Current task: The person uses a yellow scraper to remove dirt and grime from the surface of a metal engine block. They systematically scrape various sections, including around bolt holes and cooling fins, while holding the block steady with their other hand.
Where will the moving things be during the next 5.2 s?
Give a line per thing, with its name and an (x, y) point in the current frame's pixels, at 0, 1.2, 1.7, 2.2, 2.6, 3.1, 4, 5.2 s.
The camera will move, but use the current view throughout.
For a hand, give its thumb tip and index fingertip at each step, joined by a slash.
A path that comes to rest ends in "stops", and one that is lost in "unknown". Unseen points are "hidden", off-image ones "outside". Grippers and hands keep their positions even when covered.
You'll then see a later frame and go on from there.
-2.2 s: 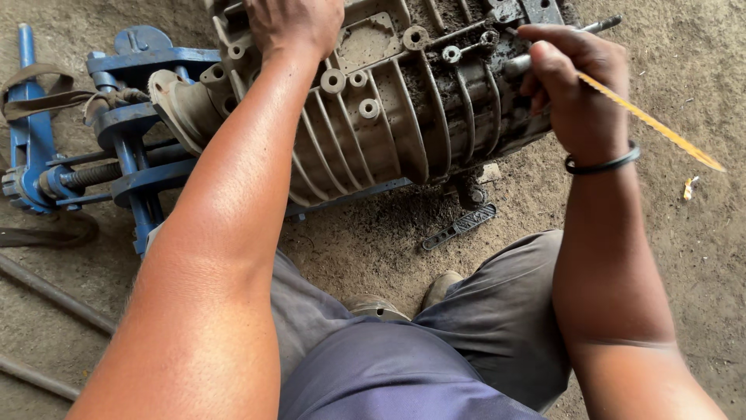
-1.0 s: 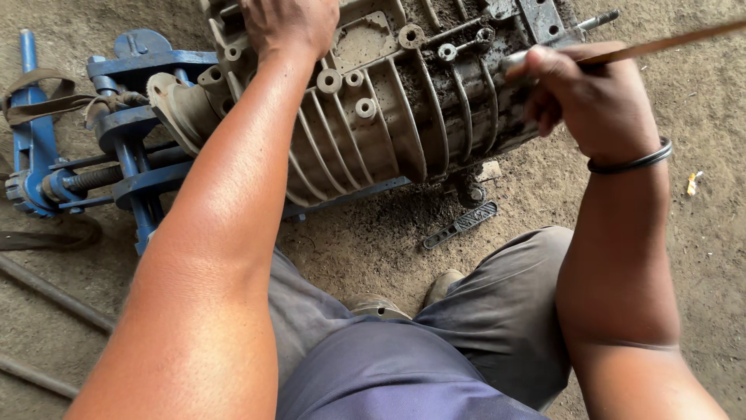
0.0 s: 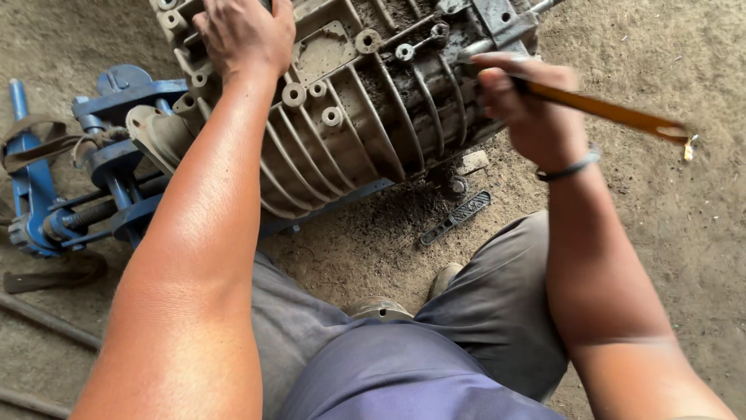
yellow hacksaw blade scraper: (571, 100) (529, 115) (472, 130) (454, 97) (448, 88) (489, 77) (500, 78) (526, 98)
right hand: (486, 74)/(478, 63) (447, 83)/(439, 71) (409, 92)/(403, 81) (397, 57)/(392, 45) (387, 62)/(387, 44) (414, 61)/(412, 38) (425, 79)/(422, 74) (446, 93)/(441, 88)

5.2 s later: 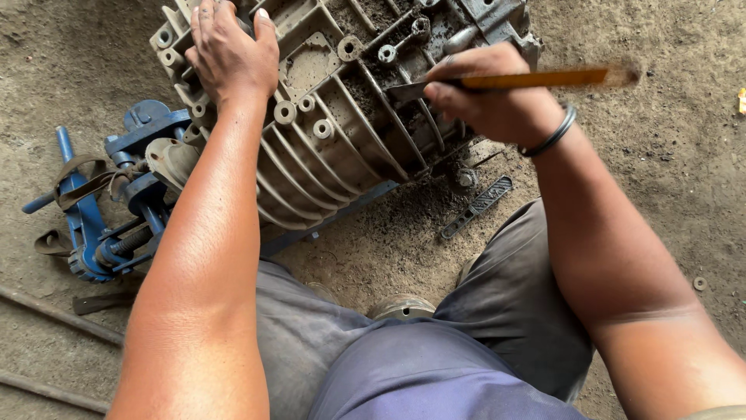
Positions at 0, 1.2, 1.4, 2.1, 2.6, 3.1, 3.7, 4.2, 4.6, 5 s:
yellow hacksaw blade scraper: (511, 82) (402, 145) (444, 104) (473, 16) outside outside outside outside (601, 46) (676, 45)
right hand: (424, 89)/(421, 84) (382, 96)/(386, 91) (405, 78)/(405, 77) (402, 26)/(403, 27) (370, 21)/(366, 18) (364, 18)/(366, 10) (368, 7)/(375, 7) (403, 45)/(403, 42) (517, 108)/(510, 104) (608, 51)/(605, 50)

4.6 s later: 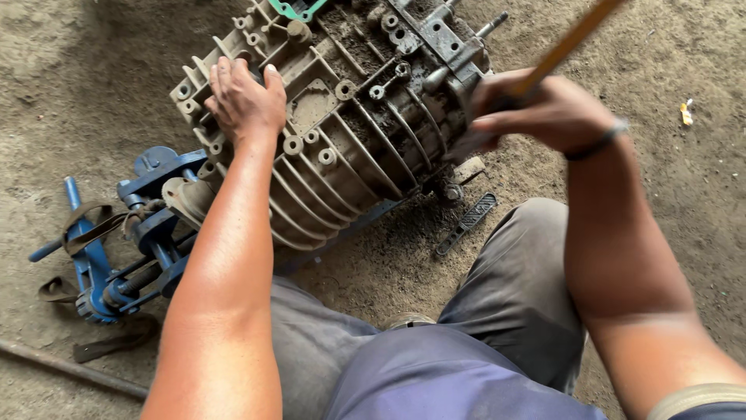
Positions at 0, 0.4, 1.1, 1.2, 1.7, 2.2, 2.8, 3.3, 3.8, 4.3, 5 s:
yellow hacksaw blade scraper: (542, 70) (607, 65) (587, 62) (577, 62) (509, 138) (521, 176) (618, 80) (380, 48) (339, 37) (331, 30) (355, 31)
left hand: (267, 69)/(239, 62) (269, 67)/(242, 62) (269, 66)/(242, 62) (268, 66)/(242, 62) (260, 75)/(239, 71) (252, 72)/(235, 75) (260, 66)/(230, 55) (327, 83)/(325, 69) (358, 87)/(355, 85) (353, 88)/(354, 80) (370, 90)/(364, 85)
right hand: (486, 124)/(480, 122) (555, 75)/(552, 74) (543, 68)/(538, 65) (535, 76)/(530, 76) (492, 146)/(483, 140) (506, 179)/(496, 167) (593, 87)/(582, 90) (368, 67)/(360, 65) (346, 63)/(355, 72) (346, 64)/(351, 68) (361, 66)/(367, 70)

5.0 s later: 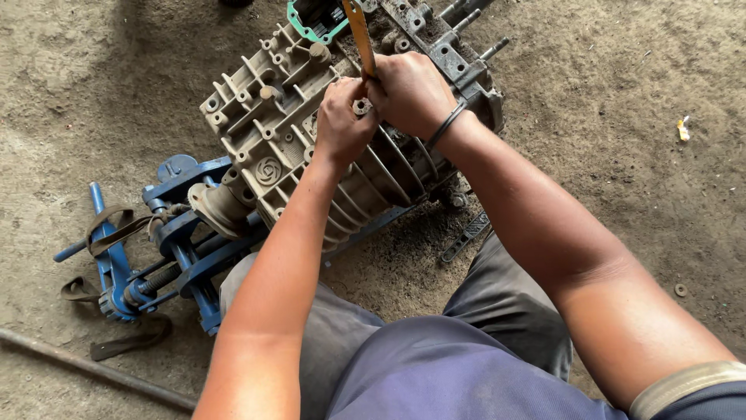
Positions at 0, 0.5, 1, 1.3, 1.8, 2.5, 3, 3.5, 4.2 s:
yellow hacksaw blade scraper: (365, 49) (328, 78) (354, 86) (348, 69) (368, 57) (354, 58) (360, 74) (367, 85) (379, 53)
left hand: (378, 103)/(372, 97) (381, 95)/(375, 101) (379, 99)/(370, 103) (381, 99)/(372, 105) (389, 93)/(378, 98) (378, 79)/(368, 83) (376, 79)/(368, 87) (385, 80)/(377, 88) (392, 71)/(377, 79)
right hand: (369, 81)/(375, 84) (450, 64)/(447, 54) (445, 83)/(443, 73) (445, 84)/(441, 74) (444, 84)/(439, 74) (441, 85)/(437, 75) stops

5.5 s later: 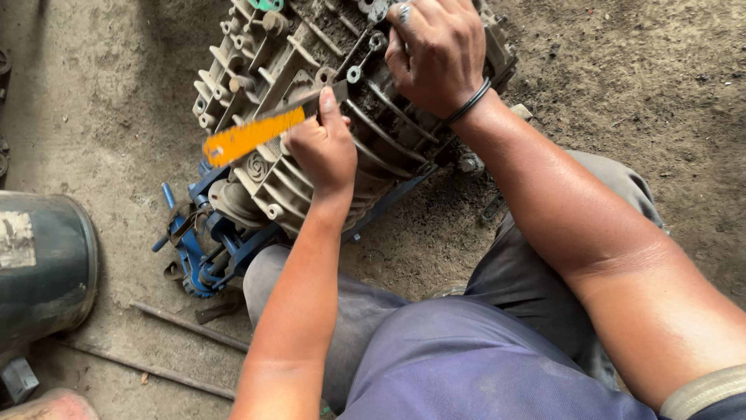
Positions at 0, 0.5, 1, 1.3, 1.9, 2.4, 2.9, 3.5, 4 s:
yellow hacksaw blade scraper: (277, 121) (281, 105) (312, 133) (322, 151) (335, 177) (291, 125) (270, 104) (296, 94) (263, 99)
left hand: (324, 91)/(343, 111) (330, 87)/(330, 93) (347, 97)/(345, 95) (347, 104)/(342, 99) (366, 126)/(362, 129) (337, 90)/(333, 93) (324, 89)/(328, 90) (355, 110)/(359, 116) (324, 85)/(325, 90)

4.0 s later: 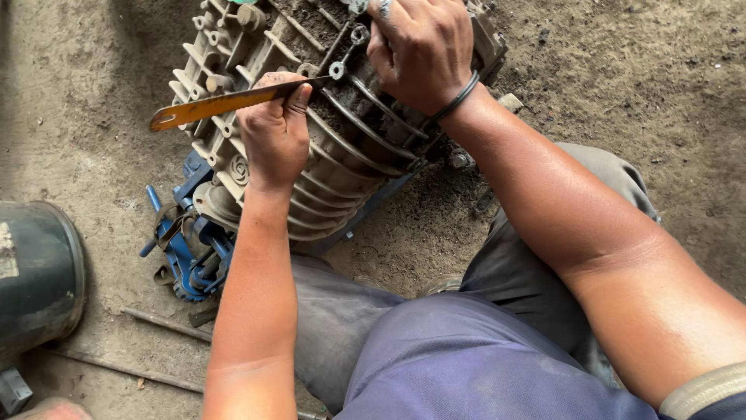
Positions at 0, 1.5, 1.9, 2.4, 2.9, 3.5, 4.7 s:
yellow hacksaw blade scraper: (242, 99) (265, 120) (220, 96) (229, 84) (260, 123) (407, 58) (413, 136)
left hand: (306, 82)/(308, 87) (319, 97)/(325, 104) (294, 83)/(301, 83) (299, 84)/(308, 86) (328, 107)/(328, 117) (346, 87)/(334, 90) (293, 42)/(264, 32)
right hand: (390, 23)/(377, 11) (386, 21)/(373, 10) (390, 20)/(379, 15) (389, 23)/(379, 17) (384, 20)/(375, 11) (339, 97)/(338, 76) (365, 127)/(358, 109)

